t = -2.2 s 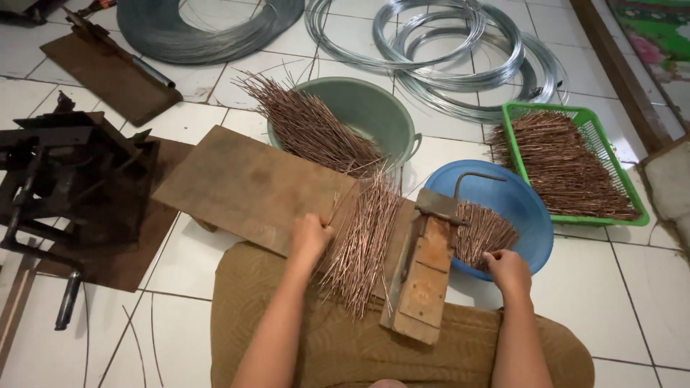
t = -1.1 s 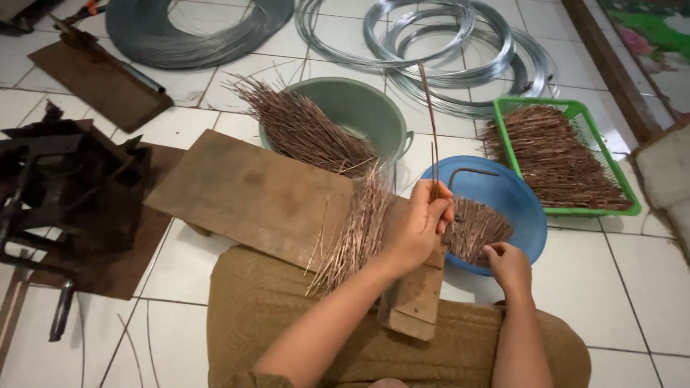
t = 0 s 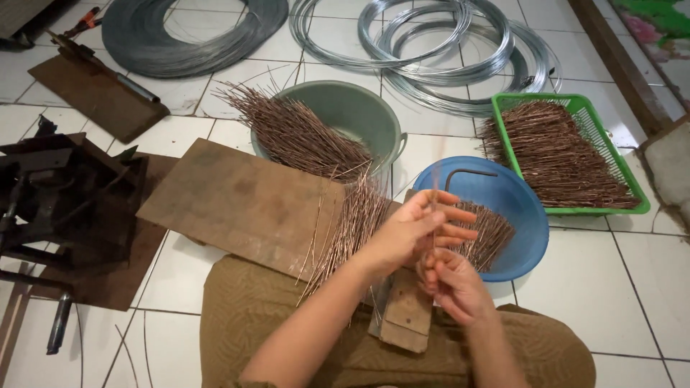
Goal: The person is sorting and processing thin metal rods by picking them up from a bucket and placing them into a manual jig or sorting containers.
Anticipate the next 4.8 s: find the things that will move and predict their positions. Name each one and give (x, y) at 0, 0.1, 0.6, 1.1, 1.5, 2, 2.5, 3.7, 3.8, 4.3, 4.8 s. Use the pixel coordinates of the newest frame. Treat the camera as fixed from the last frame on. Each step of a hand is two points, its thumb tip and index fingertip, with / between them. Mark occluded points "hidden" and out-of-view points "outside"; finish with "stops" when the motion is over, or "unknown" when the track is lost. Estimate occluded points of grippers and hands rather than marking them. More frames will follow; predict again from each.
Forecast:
bent metal jig lever: (453, 172) (453, 172) (453, 172) (453, 172) (453, 172) (453, 172) (453, 172) (451, 166) (458, 172) (485, 131) (505, 207)
small bunch of copper rods: (434, 221) (445, 190) (474, 198) (468, 130) (458, 139) (442, 152) (434, 187) (430, 202) (437, 202) (442, 194) (429, 239)
left hand: (445, 215)/(452, 199) (458, 218)/(459, 187) (461, 199)/(476, 208) (476, 136)/(478, 121) (473, 126)/(475, 121) (447, 144)/(450, 140) (439, 176)/(441, 172) (427, 246)/(399, 213) (430, 243)/(402, 212) (432, 237)/(401, 206) (419, 223)/(394, 205)
right hand: (437, 264)/(430, 262) (429, 258)/(425, 249) (445, 232)/(440, 240) (442, 175)/(437, 175) (439, 173)/(437, 171) (434, 184)/(432, 185) (454, 170)/(449, 171) (458, 179)/(469, 168) (465, 180)/(481, 175) (489, 117)/(532, 110) (525, 314)/(549, 322)

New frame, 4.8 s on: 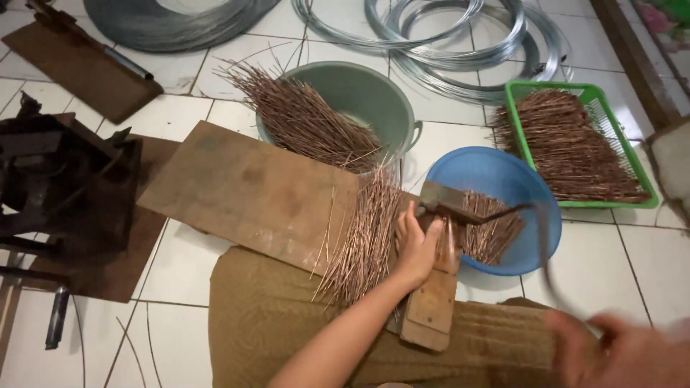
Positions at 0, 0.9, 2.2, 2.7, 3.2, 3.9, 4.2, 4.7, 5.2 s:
bent metal jig lever: (539, 210) hidden (469, 160) stops
small bunch of copper rods: (450, 239) (438, 259) (438, 256) (453, 245) (446, 215) (495, 233) hidden hidden hidden
left hand: (440, 222)/(411, 201) (449, 231)/(416, 200) (446, 232)/(436, 233) (451, 236)/(444, 236) (444, 232)/(427, 225) (429, 229)/(414, 213) (359, 223)/(347, 217) (356, 219)/(351, 222) (350, 223)/(345, 225)

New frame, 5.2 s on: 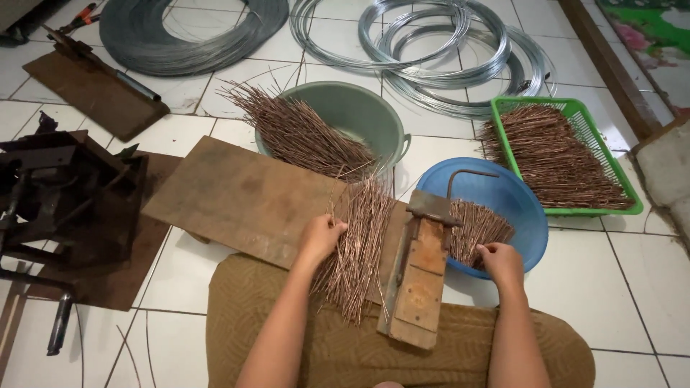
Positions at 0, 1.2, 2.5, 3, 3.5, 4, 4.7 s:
small bunch of copper rods: (332, 221) (326, 193) (395, 203) (453, 203) (448, 179) (444, 188) (407, 280)
left hand: (344, 229)/(339, 232) (327, 195)/(335, 192) (398, 183)/(418, 176) (458, 189)/(473, 184) (453, 187)/(467, 183) (448, 194)/(464, 184) (449, 239)/(440, 209)
right hand: (479, 249)/(483, 251) (481, 251)/(484, 252) (484, 236)/(483, 233) (463, 238)/(457, 224) (438, 255)/(432, 244) (433, 257)/(426, 249) (459, 228)/(449, 224)

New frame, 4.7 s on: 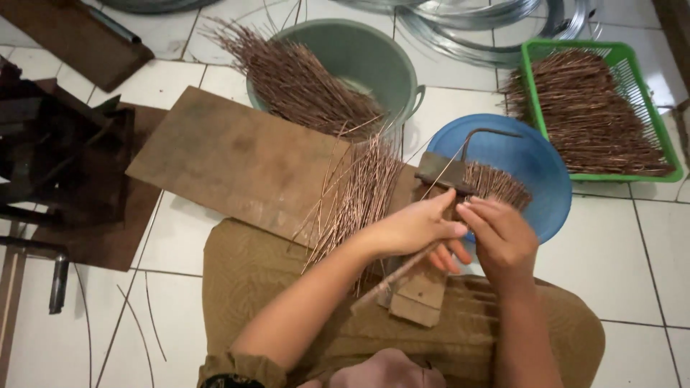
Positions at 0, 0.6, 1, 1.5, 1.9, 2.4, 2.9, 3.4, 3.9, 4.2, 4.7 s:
bent metal jig lever: (472, 131) (472, 131) (472, 131) (472, 131) (472, 131) (472, 131) (472, 131) (472, 131) (472, 131) (472, 131) (496, 109)
small bunch of copper rods: (410, 264) (465, 203) (469, 176) (481, 186) (499, 184) (504, 145) (483, 101) (459, 160) (457, 169) (454, 166) (461, 165)
left hand: (459, 220)/(451, 183) (395, 222)/(395, 196) (396, 204)/(382, 179) (484, 198)/(494, 185) (495, 199)/(503, 185) (514, 139)/(524, 128) (488, 102)/(487, 94) (464, 152)/(464, 145) (452, 181)/(425, 150) (443, 213)/(407, 176) (445, 213)/(413, 177)
right hand: (472, 207)/(460, 203) (459, 219)/(459, 207) (447, 224)/(447, 211) (445, 228)/(444, 221) (458, 221)/(459, 222) (468, 172)/(471, 173) (456, 149)/(453, 146) (472, 130)/(466, 130) (461, 141)/(460, 134) (478, 128)/(473, 127) (495, 119)/(526, 108)

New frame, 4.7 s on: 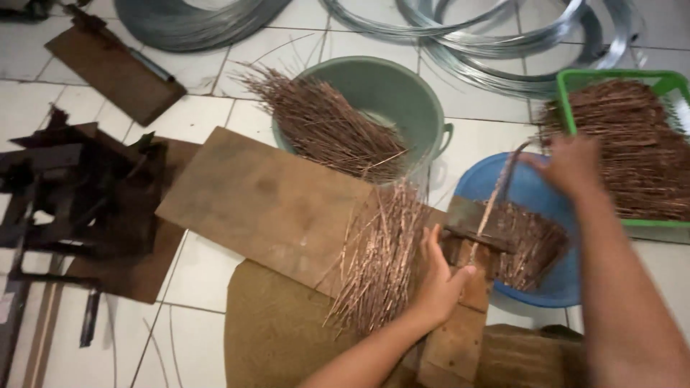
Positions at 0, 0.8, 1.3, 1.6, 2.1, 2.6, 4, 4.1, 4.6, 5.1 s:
bent metal jig lever: (523, 147) (526, 240) (528, 311) (575, 203) (512, 155) (497, 172) stops
small bunch of copper rods: (487, 216) (456, 300) (453, 304) (458, 294) (458, 284) (453, 288) (556, 231) (550, 248) (522, 252) hidden
left hand: (471, 268)/(435, 225) (471, 266)/(434, 225) (468, 268)/(429, 227) (469, 268)/(430, 226) (467, 260)/(431, 224) (463, 262)/(429, 222) (462, 263)/(429, 228) (464, 264)/(427, 224) (376, 215)/(365, 211) (336, 257)/(328, 263)

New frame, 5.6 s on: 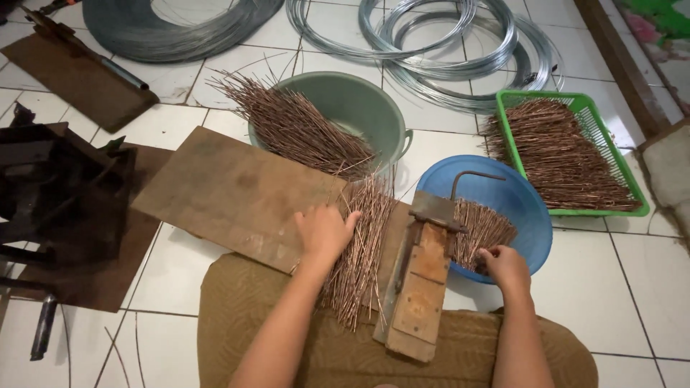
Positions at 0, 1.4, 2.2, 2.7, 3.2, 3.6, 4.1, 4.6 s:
small bunch of copper rods: (329, 224) (419, 313) (486, 222) (487, 186) (480, 138) (459, 159) (448, 204) (451, 201)
left hand: (356, 213)/(335, 219) (448, 265)/(435, 228) (468, 233)/(494, 220) (483, 197)/(489, 188) (490, 140)/(491, 129) (463, 154)/(464, 149) (456, 196)/(456, 192) (450, 238)/(424, 188)
right hand: (480, 255)/(486, 259) (440, 265)/(443, 231) (446, 263)/(435, 255) (451, 226)/(448, 225) (454, 178)/(450, 181) (447, 187)/(445, 191) (458, 172)/(460, 167) (453, 175)/(458, 169)

